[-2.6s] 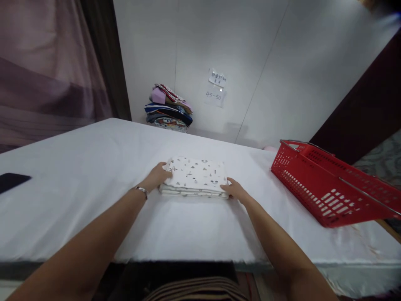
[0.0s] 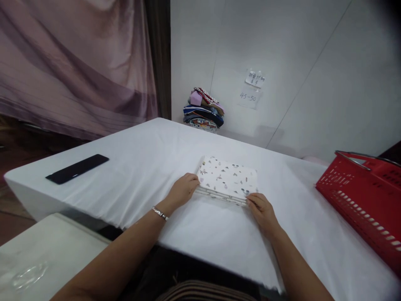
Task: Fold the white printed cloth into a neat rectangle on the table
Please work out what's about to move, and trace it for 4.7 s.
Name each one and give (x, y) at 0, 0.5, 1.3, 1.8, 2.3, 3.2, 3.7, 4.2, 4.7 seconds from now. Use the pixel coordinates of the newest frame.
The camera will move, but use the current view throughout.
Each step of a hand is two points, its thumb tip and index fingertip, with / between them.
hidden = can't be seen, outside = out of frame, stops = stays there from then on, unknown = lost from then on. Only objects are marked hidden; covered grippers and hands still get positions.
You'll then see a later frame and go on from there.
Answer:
white printed cloth: (227, 180) (226, 180) (226, 179) (226, 179) (226, 179) (223, 177) (216, 165) stops
left hand: (198, 184)/(201, 187) (202, 181)/(196, 188) (213, 183)/(213, 174) (220, 170)/(216, 162) (218, 171)/(214, 163) (207, 166)/(199, 156) (199, 156)/(191, 148) (231, 181)/(232, 180) (230, 181)/(230, 182)
right hand: (250, 201)/(246, 199) (250, 199)/(249, 203) (225, 175)/(227, 166) (226, 177)/(229, 170) (240, 174)/(245, 169) (244, 189)/(253, 179) (245, 177)/(246, 175) (239, 188)/(245, 177) (240, 189)/(241, 176)

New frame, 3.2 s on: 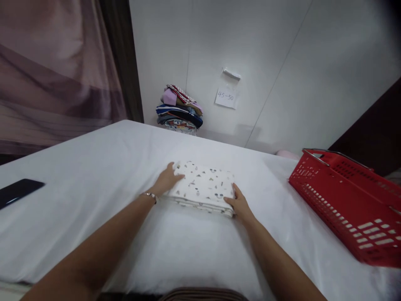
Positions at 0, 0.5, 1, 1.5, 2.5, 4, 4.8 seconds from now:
white printed cloth: (202, 187) (193, 175) (192, 174) (194, 174) (195, 176) (189, 175) (189, 176)
left hand: (184, 177)/(174, 165) (175, 166)/(166, 157) (211, 191)/(212, 189) (210, 190)/(211, 192) (184, 189)/(186, 185) (176, 187)/(178, 190) (160, 185)/(167, 183)
right hand: (225, 196)/(233, 184) (225, 184)/(226, 180) (219, 198)/(225, 183) (221, 197)/(222, 183) (221, 200)/(218, 191) (195, 192)/(193, 189) (198, 192)/(195, 190)

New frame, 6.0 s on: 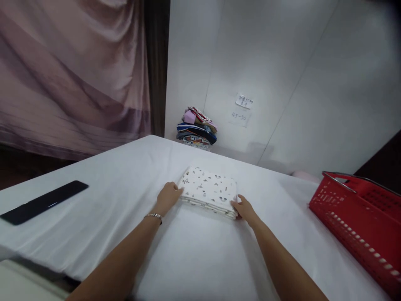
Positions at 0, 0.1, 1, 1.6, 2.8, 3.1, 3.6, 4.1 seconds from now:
white printed cloth: (209, 191) (209, 191) (217, 192) (217, 192) (217, 195) stops
left hand: (182, 187)/(177, 191) (182, 188)/(177, 188) (210, 208)/(212, 205) (208, 208)/(209, 206) (193, 210)/(197, 205) (181, 205)/(182, 204) (186, 211)/(187, 214) (187, 209)/(187, 214)
right hand: (234, 201)/(235, 196) (230, 202)/(232, 194) (244, 212)/(241, 207) (242, 213)/(238, 208) (244, 217)/(237, 212) (244, 218)/(238, 212) (200, 207)/(196, 206) (192, 205)/(189, 205)

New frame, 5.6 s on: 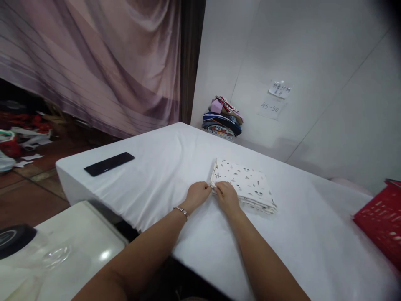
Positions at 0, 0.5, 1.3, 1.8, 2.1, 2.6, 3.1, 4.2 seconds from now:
white printed cloth: (242, 185) (242, 185) (239, 182) (240, 181) (239, 181) (240, 180) (241, 178) (252, 209)
left hand: (209, 188)/(209, 193) (208, 184)/(207, 193) (212, 183)/(208, 188) (211, 192)/(220, 190) (210, 186)/(221, 188) (215, 190)/(222, 185) (213, 188)/(224, 179) (233, 162)/(235, 154)
right hand: (216, 188)/(213, 187) (216, 189)/(213, 187) (273, 214)/(268, 202) (272, 211)/(264, 201) (270, 210)/(262, 200) (279, 202)/(266, 192) (281, 187)/(268, 176) (304, 185)/(297, 172)

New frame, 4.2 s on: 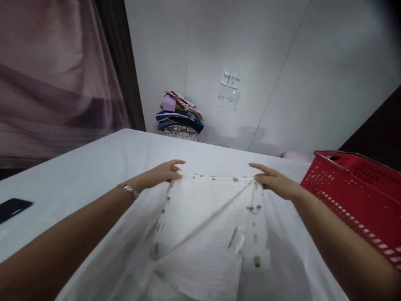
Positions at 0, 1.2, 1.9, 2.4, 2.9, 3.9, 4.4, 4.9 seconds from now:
white printed cloth: (212, 224) (214, 208) (213, 213) (214, 212) (212, 213) (212, 211) (213, 211) (210, 211)
left hand: (182, 176)/(187, 163) (194, 215)/(197, 217) (188, 180)/(186, 180) (188, 175)/(185, 177) (191, 176)/(189, 175) (194, 175)/(192, 176) (216, 201)/(215, 185) (214, 198)/(212, 182)
right hand: (258, 180)/(252, 166) (240, 186)/(237, 183) (240, 188)/(238, 182) (239, 189)/(237, 182) (238, 189)/(235, 184) (234, 184)/(234, 187) (235, 184)/(234, 188) (214, 196)/(213, 182)

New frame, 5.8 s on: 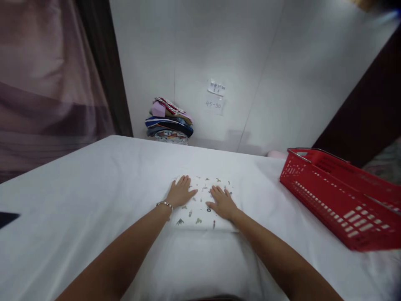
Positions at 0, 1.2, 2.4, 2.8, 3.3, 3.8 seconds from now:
white printed cloth: (202, 205) (195, 213) (194, 217) stops
left hand: (197, 191)/(193, 180) (173, 186)/(165, 181) (182, 181)/(186, 178) (182, 179)/(184, 181) (183, 176)/(184, 177) (184, 177)/(184, 177)

